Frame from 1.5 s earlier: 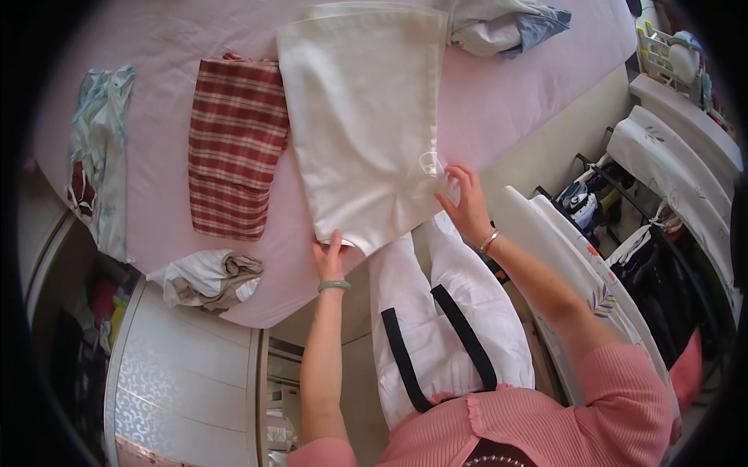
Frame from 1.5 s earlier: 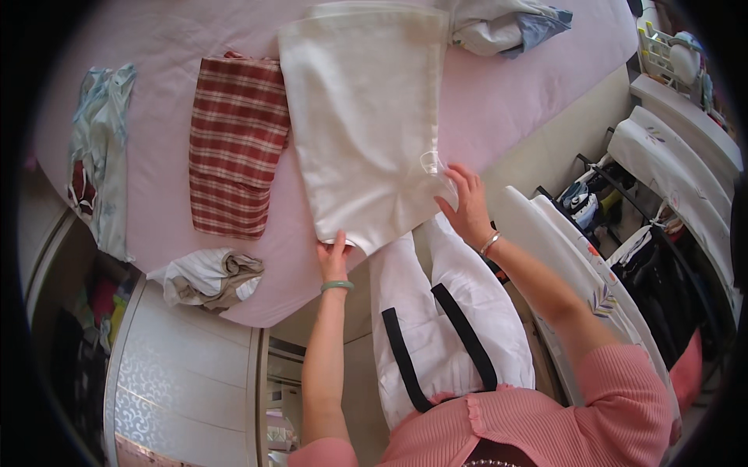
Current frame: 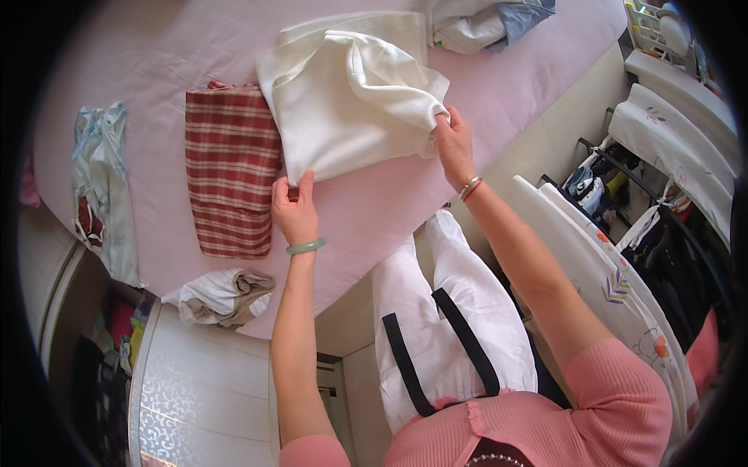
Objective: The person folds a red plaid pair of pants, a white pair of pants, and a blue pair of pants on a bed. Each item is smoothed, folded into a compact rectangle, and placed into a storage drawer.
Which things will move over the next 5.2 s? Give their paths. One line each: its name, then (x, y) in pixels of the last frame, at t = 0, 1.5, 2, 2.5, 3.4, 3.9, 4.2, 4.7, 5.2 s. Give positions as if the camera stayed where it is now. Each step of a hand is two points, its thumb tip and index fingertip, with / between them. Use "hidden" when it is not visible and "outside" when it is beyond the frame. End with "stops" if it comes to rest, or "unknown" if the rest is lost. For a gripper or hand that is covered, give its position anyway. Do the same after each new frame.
white pants: (351, 99) (362, 101) (350, 114) (367, 146) (351, 114) (350, 115) (291, 160) (231, 187) (243, 175)
red plaid pants: (231, 172) (231, 172) (231, 172) (231, 172) (231, 172) (231, 172) (231, 172) (231, 172) (221, 99)
left hand: (309, 172)/(297, 180) (355, 81)/(347, 68) (324, 189)/(303, 183) (363, 194)/(365, 180) (280, 131)/(283, 129) (306, 133)/(307, 141) (251, 202)/(259, 195) (227, 230)/(215, 245) (237, 224)/(251, 217)
right hand: (425, 115)/(428, 106) (381, 153)/(378, 144) (410, 150)/(418, 122) (434, 172)/(439, 138) (410, 68)/(424, 79) (399, 71)/(419, 72) (327, 90)/(345, 81) (228, 137)/(226, 108) (241, 144)/(261, 111)

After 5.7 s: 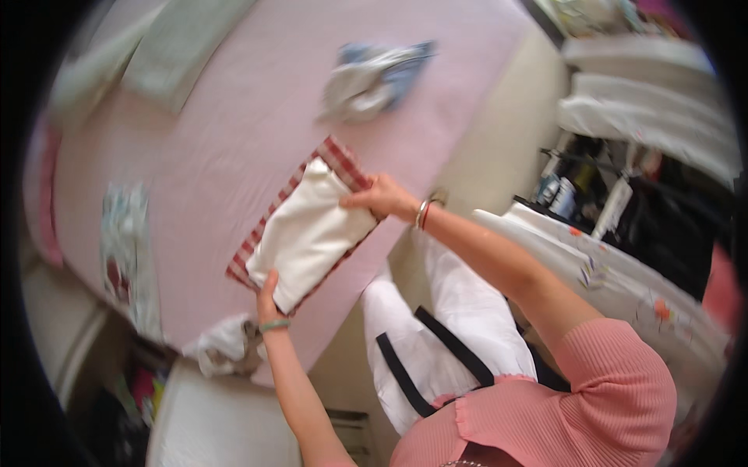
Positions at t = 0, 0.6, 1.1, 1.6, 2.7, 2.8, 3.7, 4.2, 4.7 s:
white pants: (310, 231) (572, 228) (576, 215) (560, 188) (557, 218) (561, 214) (566, 216) (572, 215) (575, 218)
red plaid pants: (337, 161) (568, 187) (570, 183) (556, 169) (548, 212) (553, 210) (555, 209) (559, 217) (560, 222)
left hand: (273, 271)/(277, 264) (533, 220)/(516, 196) (557, 187)/(552, 174) (559, 169)/(556, 156) (554, 199)/(559, 203) (555, 197)/(561, 201) (545, 229)/(545, 222) (552, 241)/(551, 235) (551, 242)/(549, 234)
right hand: (340, 204)/(342, 197) (606, 246)/(597, 240) (594, 242)/(587, 244) (563, 208)/(558, 213) (551, 243)/(556, 250) (555, 230)/(565, 234) (557, 217)/(559, 221) (566, 220)/(560, 223) (565, 226)/(563, 226)

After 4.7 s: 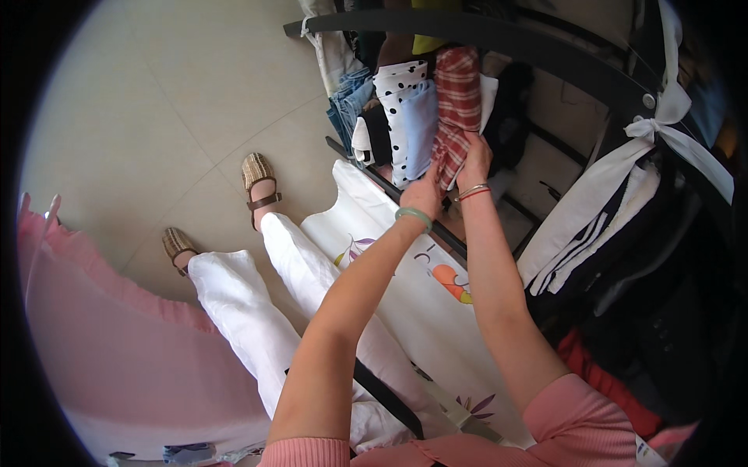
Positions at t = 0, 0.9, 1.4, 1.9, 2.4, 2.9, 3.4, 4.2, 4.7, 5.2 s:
white pants: (487, 99) (481, 96) (503, 102) (464, 115) (463, 112) (457, 115) (448, 117) (453, 146) (453, 146) hidden
red plaid pants: (457, 107) (457, 101) (470, 104) (420, 91) (427, 107) (408, 110) (408, 110) (408, 110) (408, 110) hidden
left hand: (439, 186)/(434, 160) (459, 171)/(460, 155) (463, 164)/(451, 136) (418, 165)/(414, 162) (431, 86)/(419, 57) (430, 104)/(451, 84) (362, 137)/(378, 106) (197, 370)/(192, 354) unknown
right hand: (466, 130)/(462, 125) (467, 139)/(474, 128) (473, 137)/(476, 131) (414, 147)/(449, 120) (441, 146)/(452, 125) (441, 143)/(454, 129) (426, 145)/(444, 132) (221, 327)/(216, 298) unknown

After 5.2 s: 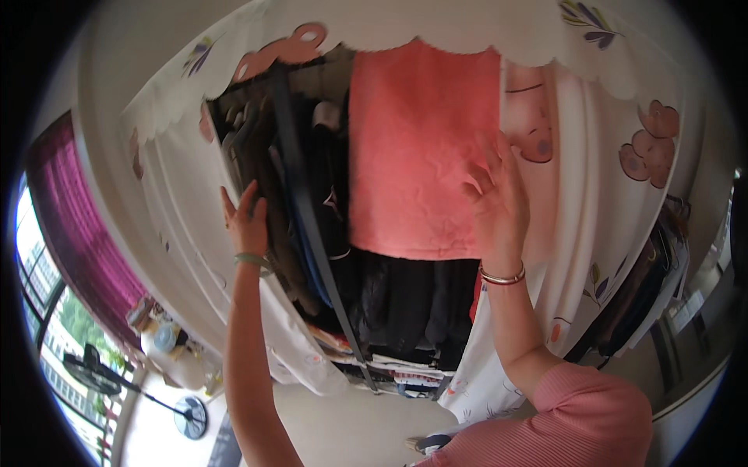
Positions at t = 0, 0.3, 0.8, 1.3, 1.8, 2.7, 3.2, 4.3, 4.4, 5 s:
white printed wardrobe curtain: (579, 233) (588, 231) (474, 304) (438, 325) outside stops
white printed wardrobe curtain: (193, 228) (190, 211) (190, 236) (208, 279) (234, 234) stops
left hand: (256, 206)/(248, 188) (262, 165)/(247, 149) (266, 152)/(261, 143) (283, 169)/(270, 148) (260, 350)/(234, 331) outside outside outside outside outside
right hand: (504, 164)/(486, 138) (531, 86)/(524, 81) (371, 43)/(367, 48) (349, 57)/(335, 62) (214, 298)/(200, 294) outside outside outside outside outside

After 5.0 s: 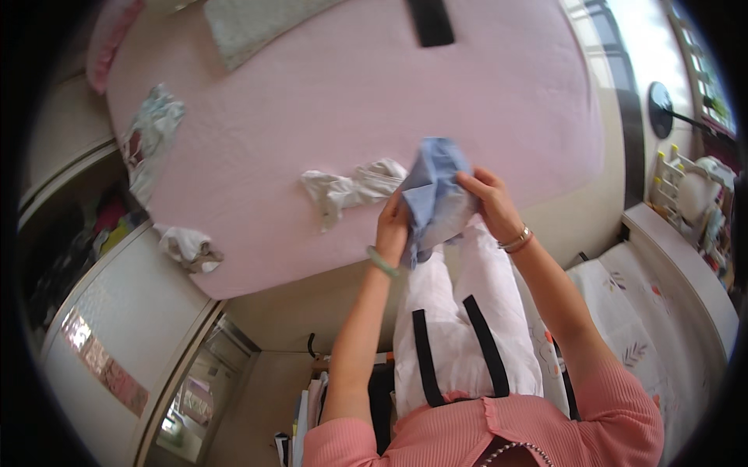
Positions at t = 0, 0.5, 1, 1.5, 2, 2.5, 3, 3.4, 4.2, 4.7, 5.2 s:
light blue shorts: (435, 196) (424, 172) (429, 175) (439, 179) (449, 189) (488, 214) (447, 237) (468, 300) outside outside outside
left hand: (403, 202)/(406, 189) (435, 198)/(438, 201) (438, 201)/(438, 197) (451, 202)/(442, 191) (437, 207)/(433, 197) (438, 222)/(458, 206) (381, 235)/(446, 214) (395, 308)/(426, 275) outside outside outside
right hand: (460, 174)/(451, 179) (442, 207)/(436, 189) (449, 208)/(443, 191) (449, 219)/(443, 198) (478, 201)/(466, 191) (527, 211)/(491, 195) (511, 227)/(496, 211) (552, 309)/(526, 306) outside unknown

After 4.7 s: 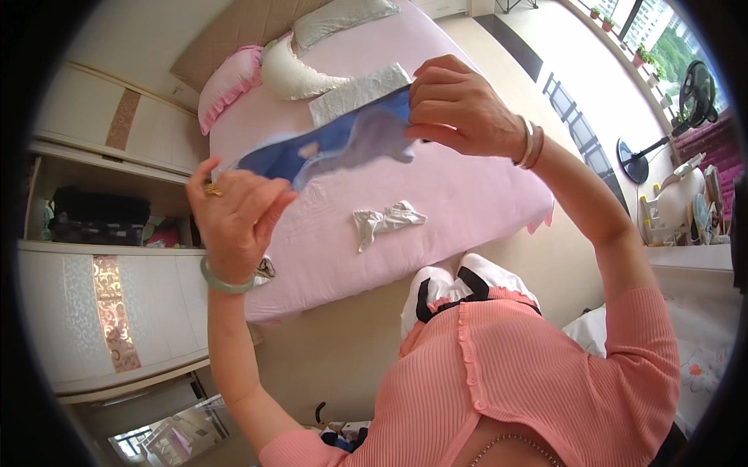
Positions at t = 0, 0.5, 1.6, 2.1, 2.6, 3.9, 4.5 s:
light blue shorts: (333, 146) (362, 176) (375, 123) (406, 123) (410, 182) (367, 161) (366, 194)
left hand: (297, 189)/(282, 188) (286, 174)/(279, 171) (299, 157)/(294, 156) (361, 159)/(337, 103) (361, 117)/(376, 125) (342, 132)/(345, 121) (309, 163)/(317, 160)
right hand: (409, 137)/(420, 126) (361, 104)/(369, 106) (413, 74)/(414, 69) (382, 50)/(347, 50) (449, 123)/(439, 143) (406, 132)/(374, 156) (422, 138)/(418, 144)

